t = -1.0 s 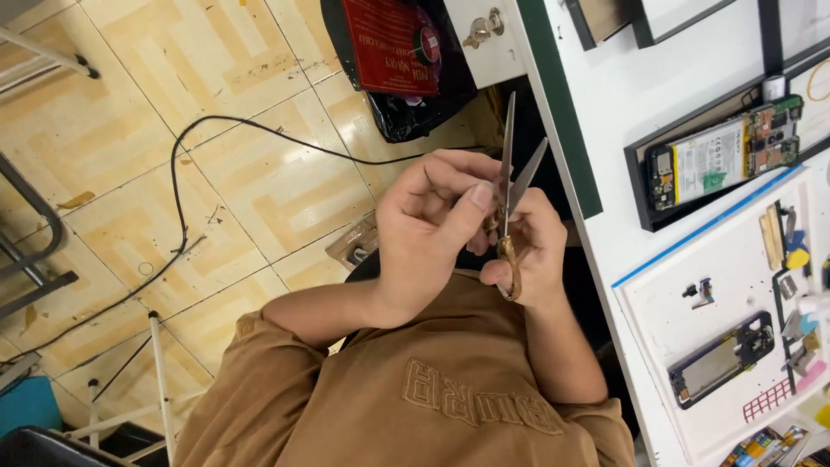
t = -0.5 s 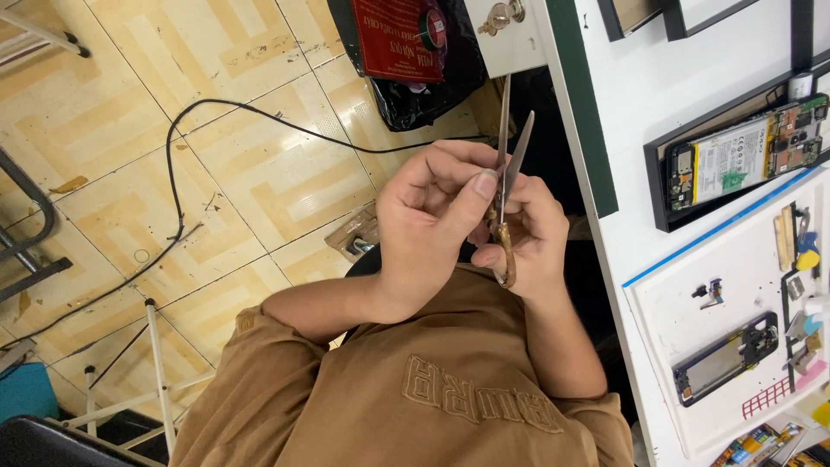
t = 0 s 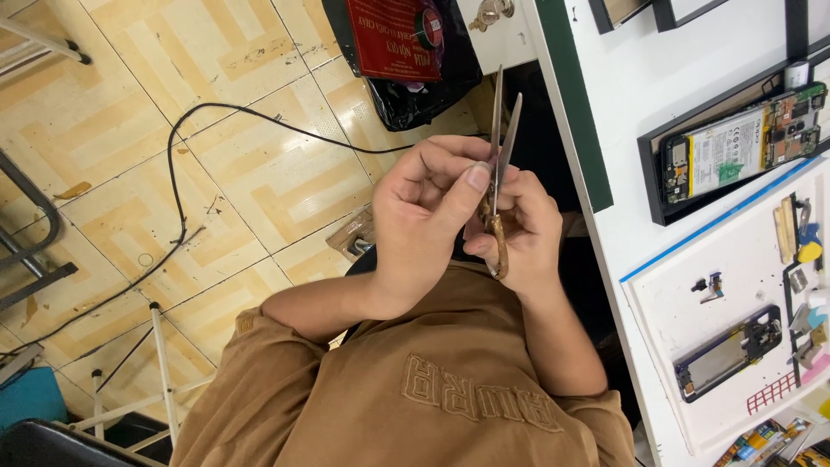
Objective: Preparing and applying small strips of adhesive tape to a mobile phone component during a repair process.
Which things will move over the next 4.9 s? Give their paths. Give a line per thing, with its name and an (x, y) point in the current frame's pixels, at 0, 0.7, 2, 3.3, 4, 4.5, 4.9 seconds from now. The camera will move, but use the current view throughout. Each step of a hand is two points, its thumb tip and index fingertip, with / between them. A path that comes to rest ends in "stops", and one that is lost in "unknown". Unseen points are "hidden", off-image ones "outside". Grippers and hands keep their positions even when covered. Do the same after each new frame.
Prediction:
gold-handled scissors: (494, 201) (494, 200) (496, 198) (482, 203) (487, 210) (489, 216) (479, 213)
small piece of adhesive tape: (490, 165) (486, 164) (484, 157) (455, 139) (455, 156) (461, 151) (421, 135)
left hand: (480, 172)/(476, 179) (476, 170)/(471, 178) (471, 163)/(473, 161) (446, 145)/(448, 145) (447, 158)/(450, 152) (457, 153)/(455, 149) (398, 131)/(392, 151)
right hand: (477, 248)/(485, 198) (472, 247)/(483, 179) (476, 247)/(482, 201) (458, 246)/(473, 212) (463, 237)/(474, 228) (463, 240)/(479, 238) (461, 240)/(457, 226)

